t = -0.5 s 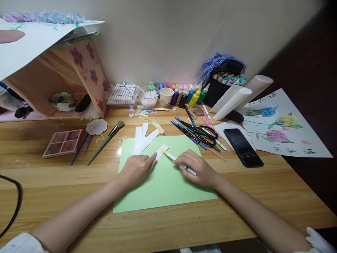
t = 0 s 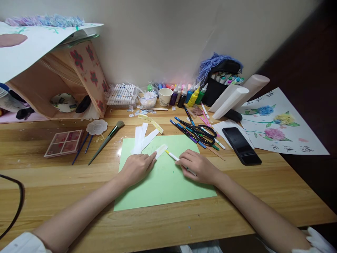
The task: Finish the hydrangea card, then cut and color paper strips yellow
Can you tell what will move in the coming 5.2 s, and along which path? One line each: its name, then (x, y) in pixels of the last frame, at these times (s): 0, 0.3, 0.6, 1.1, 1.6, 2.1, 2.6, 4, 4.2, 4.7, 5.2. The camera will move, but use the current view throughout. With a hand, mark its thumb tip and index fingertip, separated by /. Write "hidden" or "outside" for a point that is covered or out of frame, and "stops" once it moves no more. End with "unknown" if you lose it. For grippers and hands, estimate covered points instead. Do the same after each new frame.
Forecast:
white marker with yellow tip: (181, 162) (185, 147) (177, 138) (186, 137) (180, 161) (184, 152) (178, 160) (187, 157) (185, 160) (180, 158) (175, 160)
paper strip colored yellow: (157, 155) (157, 154) (157, 154) (160, 153) (161, 153) (162, 152) (162, 152) (162, 152) (162, 151) (165, 145) (165, 145)
left hand: (154, 160)/(156, 154) (154, 160)/(155, 155) (154, 161)/(153, 160) (153, 162)/(153, 160) (155, 163)/(156, 160) (155, 163)/(157, 159) (155, 163)/(156, 159) (155, 163)/(157, 159) (154, 164)/(155, 161) (154, 168)/(157, 157) (154, 167)/(156, 158)
right hand: (182, 167)/(176, 167) (184, 154)/(177, 153) (165, 148)/(171, 147) (183, 141)/(177, 140) (182, 163)/(174, 160) (184, 157)/(176, 153) (180, 161)/(172, 158) (188, 161)/(181, 160) (188, 163)/(180, 163) (183, 162)/(176, 158) (178, 162)/(172, 161)

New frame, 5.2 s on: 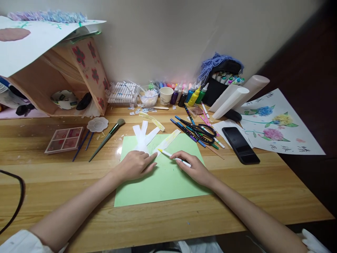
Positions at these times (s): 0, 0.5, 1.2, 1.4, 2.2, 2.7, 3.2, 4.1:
white marker with yellow tip: (175, 158) (179, 155) (178, 163) (183, 157) (180, 157) (174, 162) (178, 161) (172, 152)
left hand: (155, 164)/(157, 155) (155, 164)/(157, 155) (154, 164)/(156, 155) (154, 164)/(156, 156) (151, 159)/(155, 151) (152, 158)/(154, 154) (152, 158)/(154, 153) (155, 165)/(157, 159)
right hand: (178, 159)/(172, 159) (180, 158)/(174, 156) (182, 164)/(174, 163) (184, 161)/(178, 159) (182, 158)/(177, 153) (176, 164)/(172, 163) (179, 163)/(175, 164) (175, 152)/(172, 152)

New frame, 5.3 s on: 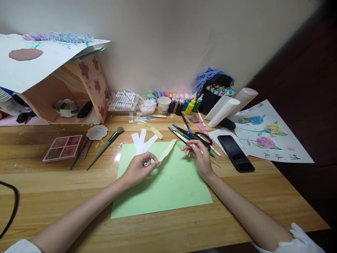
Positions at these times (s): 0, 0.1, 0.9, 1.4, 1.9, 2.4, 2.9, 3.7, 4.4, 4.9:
white marker with yellow tip: (188, 143) (189, 143) (174, 168) (173, 171) (179, 163) (179, 162) (186, 155) (186, 150) (178, 156) (177, 155)
left hand: (157, 161)/(156, 164) (154, 153)/(153, 160) (144, 158)/(142, 161) (145, 158)/(142, 163) (145, 158)/(142, 164) (150, 160)/(148, 157) stops
right hand: (192, 144)/(188, 144) (194, 144)/(190, 143) (176, 173)/(167, 170) (177, 175)/(170, 173) (182, 169)/(178, 169) (181, 168)/(176, 169) (189, 160)/(184, 163) (186, 153)/(181, 154) (177, 160)/(172, 162) (177, 157)/(174, 161)

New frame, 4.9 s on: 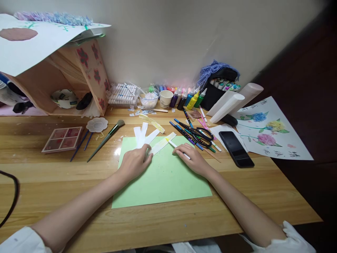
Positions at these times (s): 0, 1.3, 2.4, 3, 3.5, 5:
white marker with yellow tip: (178, 149) (190, 146) (170, 156) (168, 159) (168, 158) (171, 160)
right hand: (178, 152)/(175, 155) (189, 149)/(189, 153) (173, 157)/(169, 156) (169, 162)/(165, 160) (170, 161)/(165, 159) (173, 160)/(170, 161)

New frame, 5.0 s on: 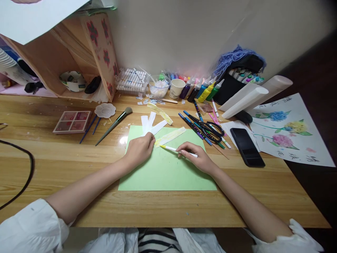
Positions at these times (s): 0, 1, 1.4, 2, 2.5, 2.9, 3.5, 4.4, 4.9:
white marker with yellow tip: (179, 151) (184, 148) (186, 148) (188, 146) (187, 146) (188, 144) (203, 137) (193, 142) (189, 145)
left hand: (153, 141)/(153, 140) (154, 140)/(153, 140) (158, 145)/(154, 142) (158, 145)/(154, 143) (158, 144)/(153, 143) (157, 142)/(156, 142) (156, 141)/(155, 144) (158, 144)/(160, 145) (158, 144)/(160, 146)
right hand: (181, 151)/(177, 151) (186, 147)/(184, 150) (187, 147)/(185, 150) (192, 144)/(189, 148) (189, 145)/(186, 148) (191, 141)/(188, 145) (205, 133)/(201, 139) (195, 142)/(191, 143) (191, 146)/(187, 147)

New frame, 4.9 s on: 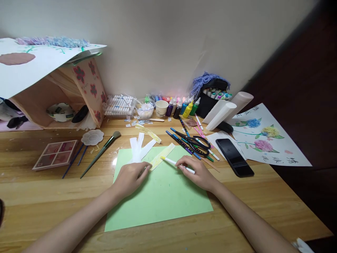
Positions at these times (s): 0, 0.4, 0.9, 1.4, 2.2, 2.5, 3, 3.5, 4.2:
white marker with yellow tip: (178, 165) (182, 158) (185, 155) (186, 156) (189, 155) (187, 154) (185, 152) (189, 150) (189, 153)
paper strip colored yellow: (162, 157) (161, 157) (161, 157) (162, 157) (162, 157) (162, 156) (163, 157) (161, 158) (155, 141)
bunch of white paper strips: (140, 149) (140, 149) (140, 149) (140, 149) (140, 149) (140, 149) (140, 149) (140, 149) (139, 157)
left hand: (148, 168)/(151, 168) (148, 168)/(150, 168) (148, 167)/(150, 168) (148, 168)/(150, 168) (148, 168)/(150, 168) (148, 167)/(150, 168) (148, 167)/(150, 168) (150, 170)/(150, 169) (147, 143)/(143, 142)
right hand: (180, 166)/(176, 167) (183, 158)/(180, 159) (187, 157)/(183, 157) (189, 158)/(184, 158) (191, 158)/(187, 159) (190, 158)/(185, 158) (188, 155)/(183, 155) (190, 153)/(185, 152) (191, 158)/(187, 157)

